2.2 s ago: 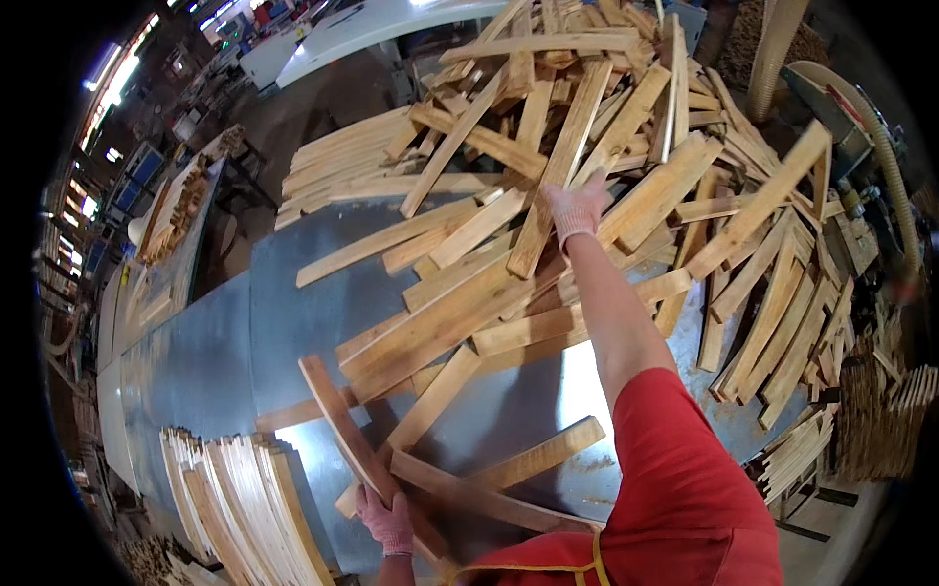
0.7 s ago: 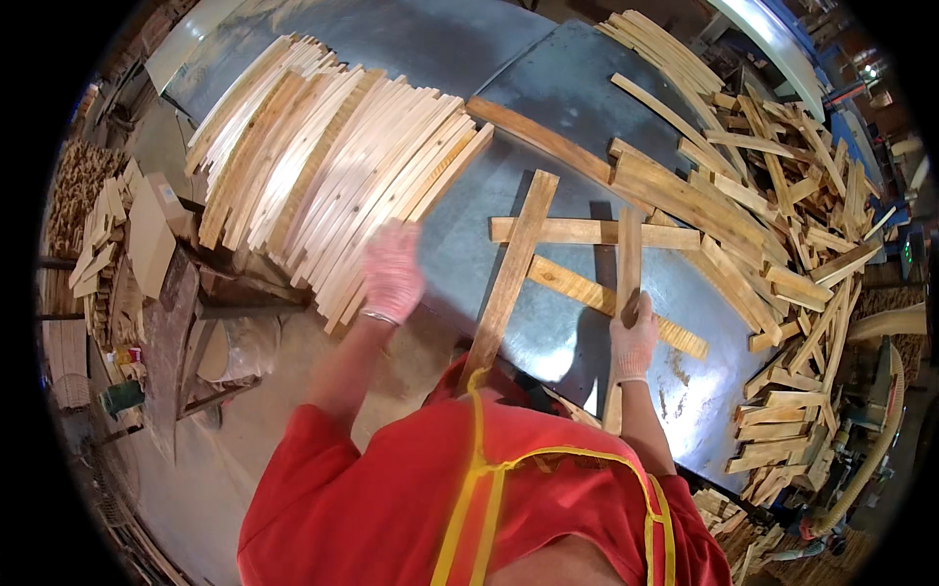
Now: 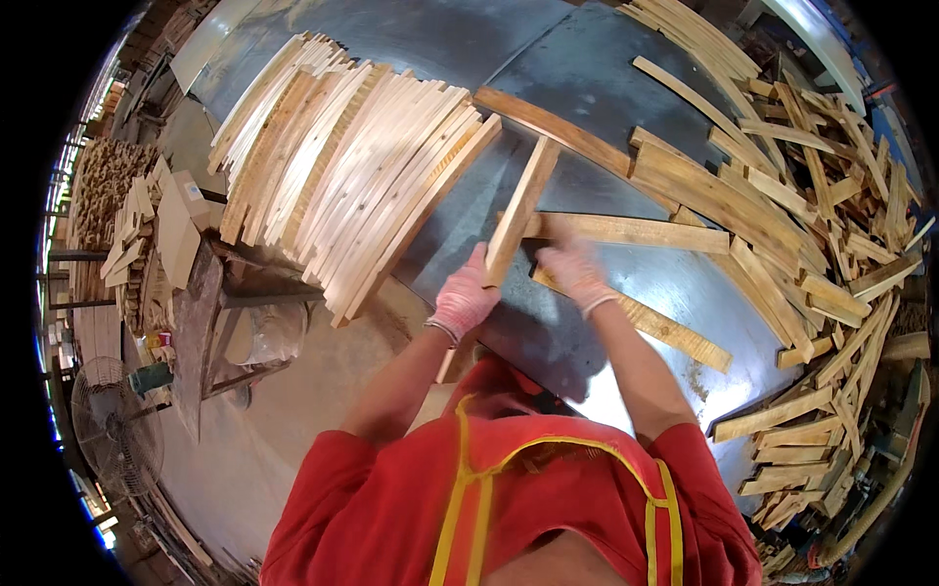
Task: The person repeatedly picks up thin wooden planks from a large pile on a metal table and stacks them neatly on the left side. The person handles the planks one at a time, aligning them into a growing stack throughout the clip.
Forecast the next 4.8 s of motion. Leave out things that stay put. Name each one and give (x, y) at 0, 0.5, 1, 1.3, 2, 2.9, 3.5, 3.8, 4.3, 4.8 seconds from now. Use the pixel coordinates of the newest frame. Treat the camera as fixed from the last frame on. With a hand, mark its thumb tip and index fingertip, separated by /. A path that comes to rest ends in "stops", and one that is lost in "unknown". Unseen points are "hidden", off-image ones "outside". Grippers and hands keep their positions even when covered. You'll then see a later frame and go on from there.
curved wooden plank: (624, 230) (592, 217) (468, 212) (452, 224) hidden hidden hidden hidden hidden hidden
curved wooden plank: (506, 242) (435, 222) (435, 222) (435, 222) hidden hidden hidden hidden hidden hidden
yellowish wooden plank: (638, 315) (638, 315) (640, 308) (581, 258) (469, 227) hidden hidden hidden hidden hidden
brown curved wooden plank: (565, 135) (565, 135) (565, 135) (565, 135) (608, 229) (453, 225) hidden hidden hidden hidden
curved wooden plank: hidden hidden hidden hidden (733, 276) (733, 276) (734, 274) (717, 316) (604, 285) (474, 217)
pair of pale wooden planks: hidden hidden hidden hidden hidden (771, 358) (750, 340) (714, 331) (600, 297) (478, 240)
curved wooden plank: hidden hidden hidden hidden hidden (816, 322) (807, 384) stops
curved wooden plank: hidden hidden hidden hidden hidden hidden (804, 440) (804, 440) (804, 440) (748, 465)
left hand: (495, 288)/(481, 248) (501, 288)/(483, 245) (424, 271)/(425, 235) (536, 301)/(517, 247) (433, 274)/(428, 239) (504, 289)/(517, 247) (639, 302)/(656, 267) (617, 357)/(629, 335) (542, 325)/(556, 282) (480, 298)/(490, 253)
right hand: (545, 254)/(553, 222) (606, 267)/(628, 251) (620, 315)/(637, 275) (567, 254)/(587, 253) (605, 259)/(615, 236) (763, 380)/(782, 389) (725, 358)/(743, 353) (679, 346)/(692, 331) (565, 357)/(568, 341) (726, 467)/(739, 477)

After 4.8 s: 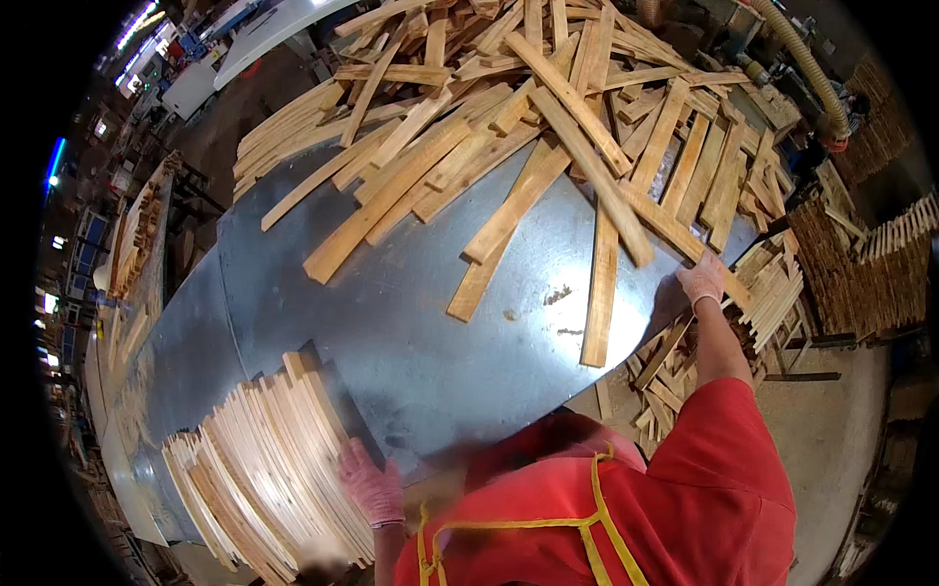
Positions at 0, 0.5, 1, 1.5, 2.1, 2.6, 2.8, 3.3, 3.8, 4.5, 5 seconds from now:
yellowish wooden plank: (602, 278) (602, 278) (602, 278) (602, 278) (544, 299) (486, 373) (463, 389) (433, 386) (402, 406) hidden hidden
curved wooden plank: (594, 173) (560, 208) (344, 454) (344, 454) hidden hidden hidden hidden hidden hidden hidden
curved wooden plank: (682, 242) (677, 234) (677, 234) (557, 297) (337, 441) (362, 457) hidden hidden hidden hidden hidden
curved wooden plank: (521, 201) (521, 201) (521, 201) (521, 201) (521, 201) (524, 200) (494, 221) (448, 367) (418, 398) hidden hidden
curved wooden plank: (487, 264) (487, 264) (487, 264) (487, 264) (487, 264) (487, 264) (442, 308) (442, 369) (410, 400) hidden hidden
curved wooden plank: hidden hidden hidden hidden hidden hidden hidden (623, 200) (623, 200) (623, 200) (566, 233)
pair of pale wooden planks: hidden hidden hidden hidden hidden hidden hidden (626, 123) (626, 123) (626, 123) (603, 180)
left hand: (390, 463)/(355, 441) (521, 388)/(505, 348) (515, 414)/(498, 384) (505, 414)/(479, 379) (378, 478)/(341, 464) (492, 413)/(463, 381) (476, 429)/(451, 412) (464, 414)/(461, 391) (436, 435)/(400, 429) (513, 379)/(487, 341) (555, 359)/(532, 330)
right hand: (679, 265)/(699, 249) (587, 286)/(591, 255) (631, 180)/(638, 143) (536, 273)/(544, 260) (545, 311)/(526, 298) (519, 215)/(496, 199) (495, 247)/(473, 235) (474, 405)/(442, 386) (460, 417)/(445, 402) (611, 192)/(616, 172) (600, 216)/(609, 184)

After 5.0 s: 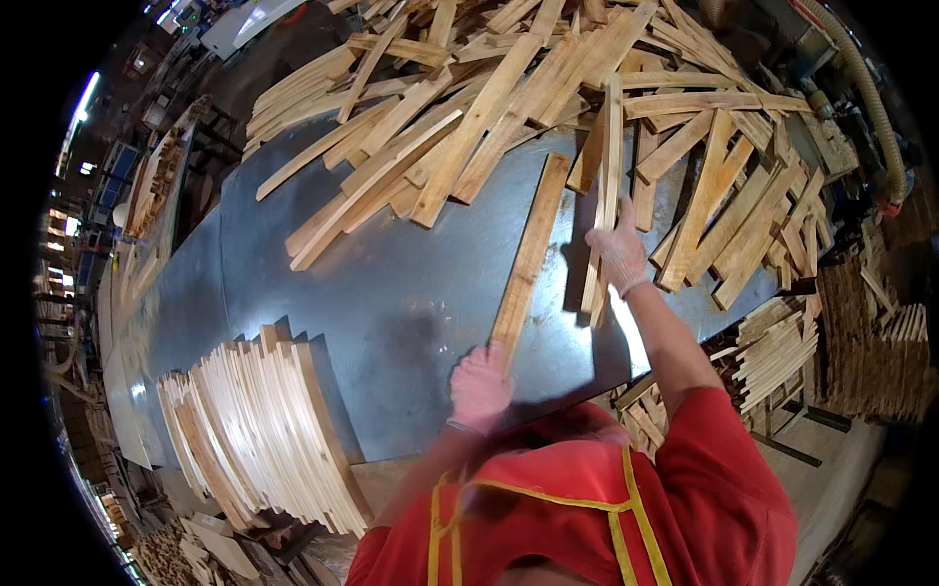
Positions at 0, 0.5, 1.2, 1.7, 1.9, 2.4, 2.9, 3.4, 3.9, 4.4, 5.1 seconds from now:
curved wooden plank: (525, 271) (442, 344) (324, 409) hidden hidden hidden hidden hidden hidden hidden hidden
pair of pale wooden planks: (605, 205) (466, 325) (337, 402) hidden hidden hidden hidden hidden hidden hidden hidden
curved wooden plank: (697, 198) (697, 198) (699, 209) (535, 320) (470, 353) (342, 414) hidden hidden hidden hidden hidden
curved wooden plank: (712, 103) (712, 103) (712, 103) (653, 132) (563, 186) (403, 376) (299, 429) (329, 379) hidden hidden hidden
pair of curved wooden planks: hidden hidden hidden hidden hidden hidden (466, 135) (469, 136) (469, 349) (372, 418) (361, 395)
curved wooden plank: hidden hidden hidden hidden hidden hidden hidden (698, 156) (698, 156) (698, 156) (517, 308)
left hand: (512, 379)/(496, 343) (455, 412)/(429, 380) (423, 416)/(396, 382) (498, 395)/(478, 357) (469, 429)/(465, 410) (382, 454)/(350, 439) (391, 426)/(368, 409) (372, 436)/(343, 417) (406, 412)/(372, 388) (403, 442)/(384, 423) (424, 423)/(384, 398)
right hand: (601, 239)/(625, 202) (453, 414)/(460, 371) (649, 288)/(671, 274) (620, 167)/(610, 138) (588, 204)/(579, 184) (462, 278)/(470, 284) (431, 300)/(434, 304) (453, 150)/(514, 140) (477, 378)/(462, 368) (506, 349)/(493, 320) (555, 338)/(541, 334)

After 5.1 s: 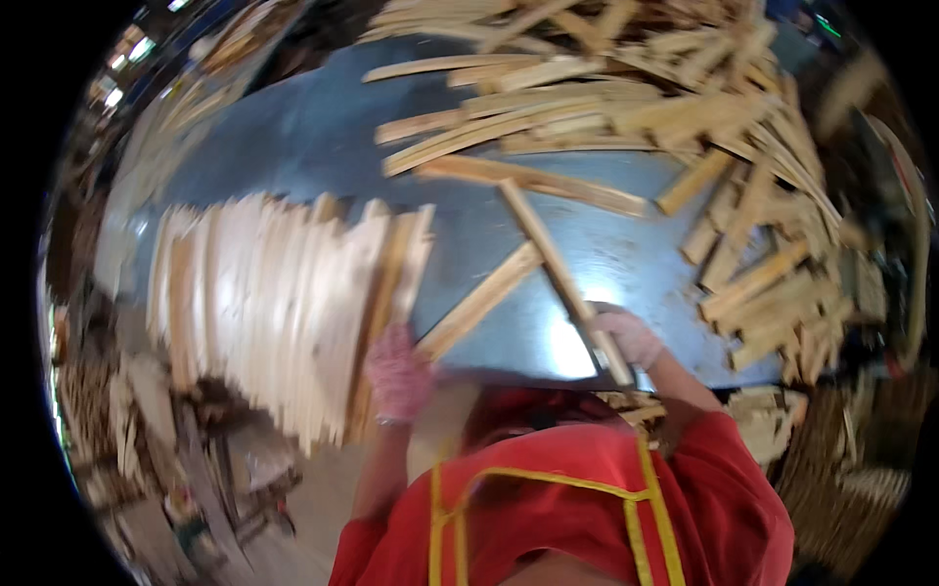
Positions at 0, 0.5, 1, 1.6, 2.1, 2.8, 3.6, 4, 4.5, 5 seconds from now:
brown curved wooden plank: (531, 182) (531, 182) (531, 182) (531, 182) (519, 197) (391, 301) hidden hidden hidden hidden
curved wooden plank: (472, 308) (434, 293) hidden hidden hidden hidden hidden hidden hidden hidden
curved wooden plank: (565, 281) (558, 313) (477, 324) (396, 297) (381, 308) hidden hidden hidden hidden hidden
curved wooden plank: hidden hidden hidden hidden (717, 222) (717, 222) (596, 215) (547, 281) (532, 280) (388, 330)
curved wooden plank: hidden hidden hidden hidden (713, 180) (713, 180) (713, 180) (713, 180) (611, 274) (587, 332)
curved wooden plank: hidden hidden hidden hidden hidden hidden (749, 208) (701, 215) (666, 111) (666, 111)
left hand: (426, 365)/(399, 324) (397, 362)/(388, 318) (436, 392)/(421, 356) (412, 360)/(378, 330) (387, 369)/(359, 335) (400, 350)/(387, 309) (565, 314)/(551, 262) (522, 347)/(518, 323) (507, 348)/(487, 314) (499, 425)/(503, 404)
right hand: (589, 321)/(573, 315) (536, 337)/(529, 321) (464, 347)/(490, 321) (418, 333)/(415, 313) (567, 235)/(573, 212) (583, 268)/(592, 259) (731, 191)/(738, 213) (665, 241)/(668, 230) (490, 405)/(484, 400) (620, 221)/(624, 222)

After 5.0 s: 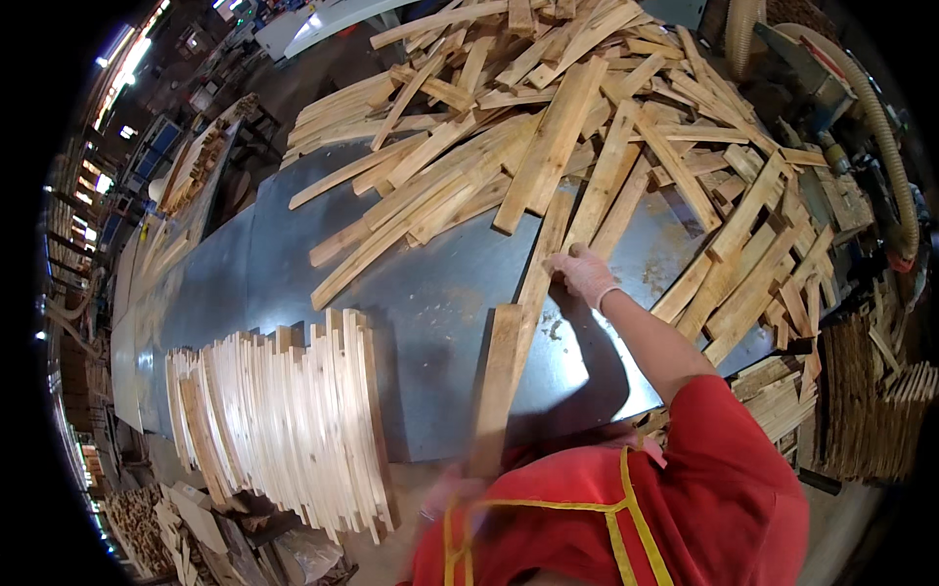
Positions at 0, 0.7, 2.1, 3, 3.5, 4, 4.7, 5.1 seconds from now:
curved wooden plank: (491, 403) (410, 445) hidden hidden hidden hidden hidden hidden
knotty wooden plank: (599, 188) (526, 316) (398, 400) hidden hidden hidden hidden hidden
knotty wooden plank: hidden (591, 198) (512, 237) (466, 404) (347, 430) (429, 346) (391, 387) (387, 387)
left hand: (483, 482)/(487, 461) (462, 487)/(444, 458) (407, 445)/(389, 417) (441, 467)/(432, 443) (406, 453)/(373, 419) (450, 385)/(442, 367) (400, 364)/(407, 353) (411, 419)/(387, 398)
right hand: (552, 263)/(560, 261) (512, 315)/(518, 297) (539, 241)/(548, 247) (492, 419)/(492, 397) (420, 481)/(404, 459) (510, 439)/(493, 415) (487, 470)/(489, 417) (518, 305)/(511, 274)

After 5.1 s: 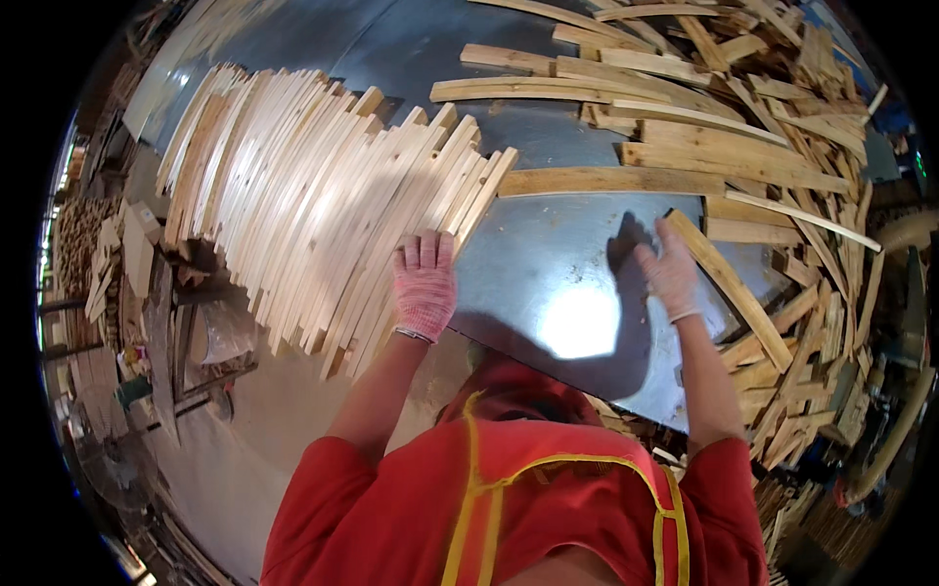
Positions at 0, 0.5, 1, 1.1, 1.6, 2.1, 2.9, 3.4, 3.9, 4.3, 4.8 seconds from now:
curved wooden plank: (609, 180) (591, 180) (604, 183) (607, 184) (558, 266) (527, 240) hidden hidden hidden hidden hidden
pale wooden plank: hidden (467, 229) (480, 261) (478, 258) (392, 245) hidden hidden hidden hidden hidden hidden
yellowish wooden plank: hidden hidden hidden hidden hidden (545, 262) (545, 262) (526, 259) (478, 251) (442, 255) (434, 266)
pair of curved wooden planks: hidden hidden hidden hidden hidden (664, 370) (664, 370) (664, 370) (604, 370) (627, 376) (631, 350)
left hand: (448, 273)/(443, 235) (451, 276)/(448, 236) (447, 306)/(451, 276) (433, 303)/(438, 275) (366, 317)/(354, 310) (488, 355)/(487, 311) (534, 363)/(526, 333) (519, 343)/(509, 300) (438, 312)/(436, 272) (452, 326)/(452, 282) (572, 347)/(547, 294)
right hand: (632, 251)/(645, 221) (650, 209)/(645, 190) (558, 246)/(558, 219) (577, 211)/(574, 179) (553, 282)/(533, 264) (491, 339)/(484, 311) (549, 338)/(535, 329) (697, 243)/(710, 220) (587, 360)/(621, 322) (606, 337)/(636, 299) (601, 269)/(625, 239)

